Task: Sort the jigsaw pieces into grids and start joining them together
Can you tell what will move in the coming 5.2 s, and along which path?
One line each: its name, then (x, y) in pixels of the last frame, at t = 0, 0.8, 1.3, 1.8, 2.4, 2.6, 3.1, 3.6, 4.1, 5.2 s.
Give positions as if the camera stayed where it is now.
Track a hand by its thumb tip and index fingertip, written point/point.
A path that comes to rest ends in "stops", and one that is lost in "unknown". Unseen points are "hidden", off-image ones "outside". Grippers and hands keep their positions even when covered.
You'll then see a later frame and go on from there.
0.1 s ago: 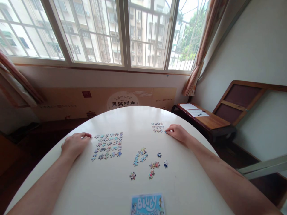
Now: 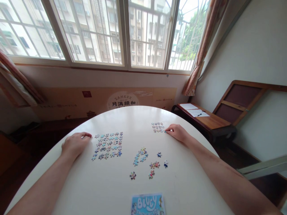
dark blue patterned jigsaw piece: (159, 155) (159, 155) (159, 154) (158, 138) (155, 136) stops
yellowish jigsaw piece: (143, 149) (143, 149) (143, 149) (143, 149) (143, 149) (143, 149) (143, 149) (144, 149) (162, 141) (160, 135)
right hand: (167, 131)/(165, 132) (166, 127)/(164, 127) (162, 156)/(158, 157) (160, 139)/(157, 139) (157, 136)/(155, 137) (158, 136)/(156, 137) (158, 135)/(156, 137) (149, 150)/(144, 150) (163, 141)/(164, 143) (161, 134)/(159, 135)

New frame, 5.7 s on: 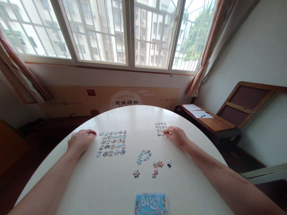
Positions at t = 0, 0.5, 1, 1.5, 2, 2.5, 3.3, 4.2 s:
blue multicolored jigsaw piece: (149, 152) (149, 152) (165, 144) (168, 136) (167, 135) stops
pale blue jigsaw piece: (144, 152) (144, 152) (144, 152) (144, 152) (144, 152) (144, 152) (172, 141) (170, 135)
right hand: (165, 133)/(163, 133) (154, 153)/(150, 155) (169, 145)/(165, 146) (171, 136)/(169, 137) (169, 135)/(166, 136) (166, 134)/(165, 135) (175, 140)/(171, 143) (171, 135)/(168, 136)

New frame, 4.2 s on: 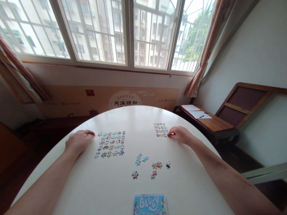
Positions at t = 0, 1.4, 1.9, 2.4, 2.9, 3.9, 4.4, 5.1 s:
light blue jigsaw piece: (139, 156) (148, 150) (161, 143) (160, 140) stops
blue and white jigsaw piece: (145, 159) (145, 159) (145, 159) (145, 159) (145, 159) (168, 142) (164, 140) (163, 140)
right hand: (170, 136)/(167, 137) (149, 150)/(150, 152) (162, 143)/(160, 146) (162, 141)/(160, 143) (162, 140)/(159, 142) (170, 141)/(167, 144) (166, 139)/(164, 142) (164, 138)/(162, 140)

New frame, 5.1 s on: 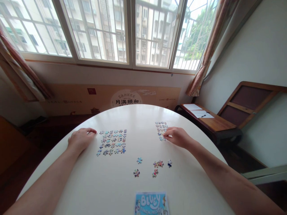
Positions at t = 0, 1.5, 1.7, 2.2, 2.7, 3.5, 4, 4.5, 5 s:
sky blue jigsaw piece: (139, 160) (169, 139) stops
navy and white jigsaw piece: (170, 163) (170, 163) (170, 163) (170, 163) (170, 165) (174, 140) stops
right hand: (165, 137)/(164, 139) (172, 138)/(169, 140) (171, 138)/(169, 140) (171, 135)/(168, 137) (172, 166)/(171, 163) (176, 139)/(174, 140) (174, 137)/(172, 139) (171, 136)/(170, 138) (166, 165)/(163, 164)

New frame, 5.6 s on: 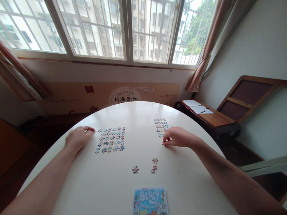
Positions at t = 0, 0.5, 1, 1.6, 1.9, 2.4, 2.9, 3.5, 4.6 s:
orange multicolored jigsaw piece: (155, 161) (155, 161) (155, 161) (156, 160) (158, 151) (163, 148) (165, 141) stops
pink and red jigsaw piece: (154, 169) (154, 169) (154, 169) (154, 169) (154, 169) (154, 169) (154, 169) (154, 169) (172, 143)
right hand: (166, 144)/(165, 145) (165, 141)/(162, 143) (163, 140)/(161, 142) (159, 161)/(156, 162) (162, 149)/(159, 155) (167, 152)/(164, 154) (169, 143)/(165, 144) (164, 156)/(159, 156) (172, 144)/(169, 143)

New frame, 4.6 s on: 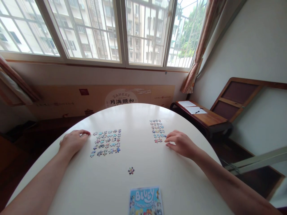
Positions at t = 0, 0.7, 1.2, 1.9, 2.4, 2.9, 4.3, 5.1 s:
dark red and white jigsaw piece: (131, 171) (131, 171) (131, 171) (131, 171) (131, 171) (131, 171) (168, 142) (169, 141)
right hand: (167, 144)/(164, 143) (161, 146)/(157, 142) (164, 142)/(161, 140) (167, 142)/(164, 145) (165, 141)/(163, 142) (152, 164)/(147, 158) (170, 141)/(168, 143) (172, 135)/(169, 136)

